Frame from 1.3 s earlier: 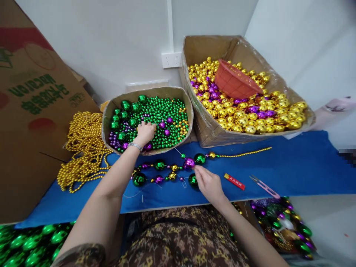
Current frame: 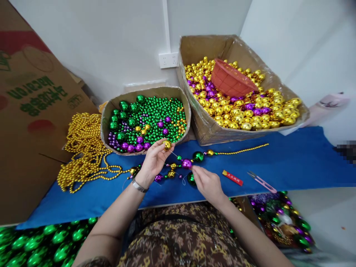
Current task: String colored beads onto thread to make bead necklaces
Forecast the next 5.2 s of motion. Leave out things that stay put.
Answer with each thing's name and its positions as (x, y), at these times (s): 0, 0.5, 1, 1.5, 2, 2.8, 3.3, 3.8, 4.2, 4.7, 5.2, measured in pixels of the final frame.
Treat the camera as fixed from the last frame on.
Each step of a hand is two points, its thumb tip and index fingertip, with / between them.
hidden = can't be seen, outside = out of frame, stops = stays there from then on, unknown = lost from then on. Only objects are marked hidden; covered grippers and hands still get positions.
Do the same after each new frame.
long beading needle: (177, 156) (177, 156) (181, 159) (183, 162) (187, 153) (188, 152) (186, 152) (182, 154) (183, 152) (185, 153) (184, 156)
purple bead: (187, 164) (187, 163) (186, 162) (189, 168) (196, 165) (197, 165) (196, 165) (193, 166) stops
small green bead: (179, 158) (179, 157) (179, 157) (184, 163) (192, 159) (193, 158) (191, 158) (187, 160) stops
gold bead: (167, 145) (167, 147) (171, 151) (178, 157) (187, 153) (188, 152) (186, 152) (182, 154) (182, 151) (181, 151) (179, 153)
small purple bead: hidden hidden hidden hidden hidden hidden hidden hidden (157, 121) (169, 141) (169, 142)
left hand: (166, 143)/(166, 140) (168, 146)/(166, 143) (174, 154)/(167, 146) (177, 157)/(175, 150) (177, 136)/(180, 136) (151, 122)/(153, 120) (140, 119)/(138, 123) (143, 119)/(145, 120) (156, 119)/(158, 118) (168, 138)/(170, 137) (168, 140)/(168, 139)
right hand: (195, 171)/(189, 168) (194, 170)/(189, 167) (196, 169)/(191, 165) (192, 169)/(191, 163) (199, 166)/(199, 160) (201, 166)/(201, 160) (199, 165)/(199, 160) (196, 166)/(196, 161) (198, 165)/(198, 160) stops

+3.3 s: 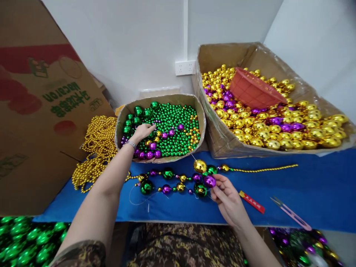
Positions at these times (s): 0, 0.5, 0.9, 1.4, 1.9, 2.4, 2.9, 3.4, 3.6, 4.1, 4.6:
multicolored bead necklace: (182, 182) (182, 182) (182, 182) (182, 182) (182, 182) (182, 182) (182, 182) (182, 182) (182, 182) (187, 177) (179, 179)
long beading needle: (200, 166) (195, 168) (197, 166) (198, 168) (197, 171) (197, 173) (214, 185) (219, 176) (230, 169) (244, 166) (262, 165)
purple bead: (210, 181) (206, 182) (208, 181) (209, 180) (208, 182) (208, 183) (220, 191) (214, 196) (205, 196) (183, 196) (183, 196)
small green bead: (205, 174) (201, 175) (203, 173) (201, 172) (200, 174) (200, 175) hidden hidden hidden (190, 196) (190, 196)
gold bead: (200, 166) (195, 168) (195, 165) (194, 165) (192, 166) (193, 168) (214, 186) (207, 190) (204, 191) (197, 195) (197, 195)
small purple bead: hidden hidden (171, 129) (184, 154) (184, 156) (187, 162) (212, 184) hidden hidden hidden (215, 195)
left hand: (153, 124)/(151, 128) (156, 125)/(158, 125) (170, 128)/(172, 126) (182, 150)/(184, 149) (182, 152)/(181, 151) (190, 162)/(186, 156) (212, 180)/(213, 180) (218, 174)/(221, 174) (220, 200)/(218, 176) (201, 195)/(204, 178) (216, 197)/(217, 196)
right hand: (214, 183)/(213, 177) (211, 184)/(210, 177) (214, 184)/(212, 177) (215, 184)/(214, 176) (214, 185)/(213, 177) (215, 187)/(215, 178) (224, 193)/(220, 184) (216, 187)/(210, 184) (222, 185)/(218, 182) (231, 181)/(226, 182) (248, 182)/(242, 183)

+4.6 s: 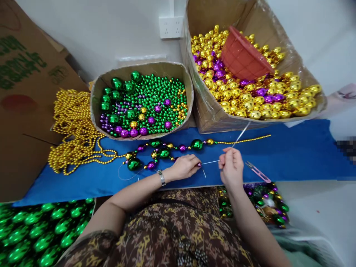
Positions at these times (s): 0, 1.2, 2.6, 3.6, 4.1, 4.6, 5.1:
long beading needle: (241, 134) (303, 139) (191, 143) (188, 149) (191, 153) (190, 140) (193, 139)
small purple bead: (199, 165) (186, 157) (190, 162) stops
large green bead: hidden hidden (162, 119) (173, 130) (189, 147) (198, 147) (199, 146)
left hand: (200, 166)/(201, 165) (187, 161)/(182, 158) (156, 115)/(162, 115) (178, 137)/(172, 123) (190, 156)/(183, 130) (165, 116)/(168, 116) (177, 117)/(181, 116)
right hand: (228, 150)/(222, 152) (268, 141)/(261, 142) (201, 160)/(196, 158) (198, 162)/(194, 160) (198, 161)/(193, 160) (204, 158)/(201, 159) (206, 157)/(202, 158)

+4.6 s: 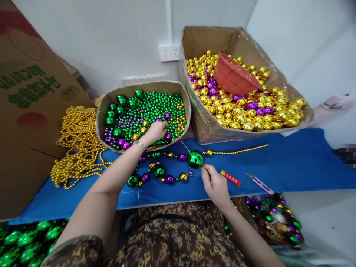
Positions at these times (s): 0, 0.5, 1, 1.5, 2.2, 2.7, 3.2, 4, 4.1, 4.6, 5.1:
long beading needle: (190, 151) (192, 151) (190, 150) (189, 153) (195, 154) (188, 153) (186, 156) (191, 158) (192, 160) (212, 141) (211, 143)
large green bead: (195, 159) (197, 158) (196, 158) (194, 159) (197, 168) (206, 175) stops
small gold bead: hidden hidden (178, 134) (182, 143) hidden hidden hidden hidden hidden hidden hidden
purple bead: (168, 136) (168, 136) (168, 136) (168, 136) (168, 136) (170, 134) (173, 134) (184, 147) (186, 151) (215, 154) (215, 156)
left hand: (166, 129)/(168, 128) (177, 130)/(181, 128) (178, 134)/(178, 131) (184, 144)/(184, 142) (190, 144)/(192, 146) (173, 136)/(174, 132) (169, 130)/(171, 132) (183, 146)/(182, 142) (186, 148)/(186, 144) (201, 197)/(205, 191) (202, 201)/(205, 201)
right hand: (204, 169)/(200, 170) (205, 168)/(202, 169) (204, 168)/(200, 168) (203, 169)/(199, 166) (199, 164)/(194, 160) (198, 167)/(193, 165) (195, 169)/(190, 168) (196, 168)/(191, 166) (197, 168)/(192, 166) (215, 164)/(210, 163) (215, 164)/(210, 163)

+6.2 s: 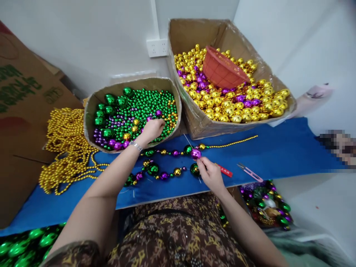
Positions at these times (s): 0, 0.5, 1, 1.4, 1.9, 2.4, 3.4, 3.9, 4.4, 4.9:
multicolored bead necklace: (164, 163) (164, 163) (164, 163) (164, 163) (164, 163) (164, 163) (159, 159) (162, 156) (170, 166) (175, 167)
long beading needle: (190, 143) (185, 146) (183, 148) (184, 148) (185, 148) (192, 146) (211, 152) (260, 143) (273, 159) (274, 160)
large green bead: (195, 170) (195, 170) (195, 170) (195, 170) (195, 170) (195, 170) hidden hidden (196, 164) (202, 168)
purple bead: (196, 154) (192, 155) (190, 156) (191, 156) (193, 156) (199, 152) hidden hidden (208, 157) (210, 157)
small green bead: hidden (168, 127) (171, 136) (171, 137) (174, 136) (187, 140) hidden hidden hidden hidden
left hand: (163, 128)/(166, 128) (167, 125)/(170, 126) (170, 133)/(174, 133) (171, 133)/(176, 133) (174, 131)/(179, 134) (186, 138)/(187, 135) (213, 155)/(214, 158) (213, 153)/(212, 157) (215, 138)/(213, 142) (222, 139)/(217, 144)
right hand: (198, 160)/(196, 164) (195, 162)/(192, 166) (194, 163)/(191, 165) (196, 163)/(192, 163) (198, 162)/(194, 160) (203, 159)/(200, 159) (215, 153)/(212, 151) (294, 133)/(287, 143) (298, 152)/(296, 160) unknown

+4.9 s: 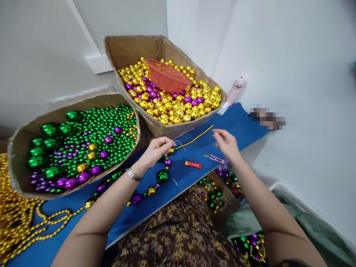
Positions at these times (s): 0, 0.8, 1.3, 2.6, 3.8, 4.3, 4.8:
multicolored bead necklace: (145, 182) (155, 176) (148, 178) (138, 189) (86, 229) (79, 221) (52, 254)
large green bead: (162, 177) (167, 171) (163, 169) (161, 185) (125, 193) hidden (116, 192)
purple bead: (167, 162) (168, 161) (165, 161) hidden (138, 168) (105, 135) (126, 166)
left hand: (175, 142)/(175, 147) (169, 145)/(169, 150) (164, 143)/(165, 148) (175, 164)/(172, 168) (161, 143)/(160, 150) (125, 73)/(122, 87) (152, 138)/(151, 146)

